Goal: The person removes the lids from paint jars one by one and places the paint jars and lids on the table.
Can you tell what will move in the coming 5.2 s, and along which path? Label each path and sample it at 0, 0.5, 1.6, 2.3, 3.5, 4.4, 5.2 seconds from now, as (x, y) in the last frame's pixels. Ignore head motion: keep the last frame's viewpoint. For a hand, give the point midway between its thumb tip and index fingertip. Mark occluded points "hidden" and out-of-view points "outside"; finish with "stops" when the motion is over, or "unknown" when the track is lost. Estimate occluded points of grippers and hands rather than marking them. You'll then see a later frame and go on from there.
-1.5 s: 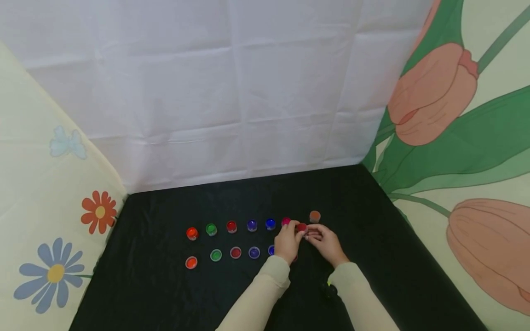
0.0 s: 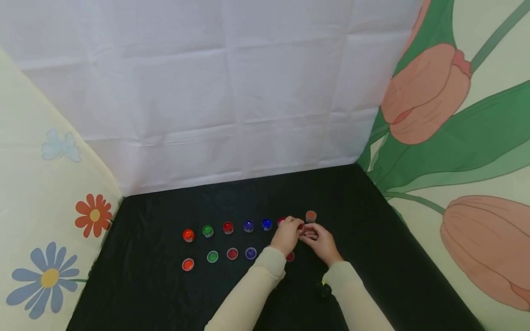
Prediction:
red paint jar: (301, 231) (302, 231) (299, 225) stops
red paint jar lid: (300, 226) (294, 227) (301, 247) (305, 255) stops
brown paint jar: (311, 220) (311, 220) (311, 220) (311, 220) (311, 220) (313, 223) (315, 230)
brown paint jar lid: (311, 215) (311, 215) (311, 215) (311, 215) (311, 215) (313, 219) (315, 226)
left hand: (313, 227) (309, 224) (313, 250) (316, 257) (322, 233) (321, 224) (322, 227)
right hand: (312, 232) (312, 232) (313, 227) (312, 226) (330, 222) (328, 221) (329, 230)

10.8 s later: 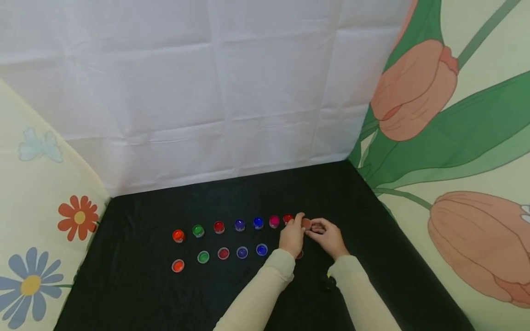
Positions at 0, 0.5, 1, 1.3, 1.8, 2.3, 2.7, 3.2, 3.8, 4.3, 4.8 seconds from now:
brown paint jar: (306, 227) (307, 228) (307, 227) (306, 228) (310, 227) (309, 227) (308, 227) (309, 226) (308, 221) (309, 214) (308, 215)
brown paint jar lid: (306, 222) (306, 223) (306, 223) (305, 222) (308, 223) (307, 223) (307, 223) (304, 223) (303, 232) (316, 247) (319, 253)
left hand: (316, 222) (316, 222) (316, 223) (315, 223) (322, 222) (320, 227) (321, 222) (319, 221) (321, 232) (327, 249) (327, 252)
right hand: (319, 228) (319, 228) (320, 228) (320, 228) (320, 228) (320, 228) (319, 228) (318, 228) (322, 223) (322, 215) (321, 216)

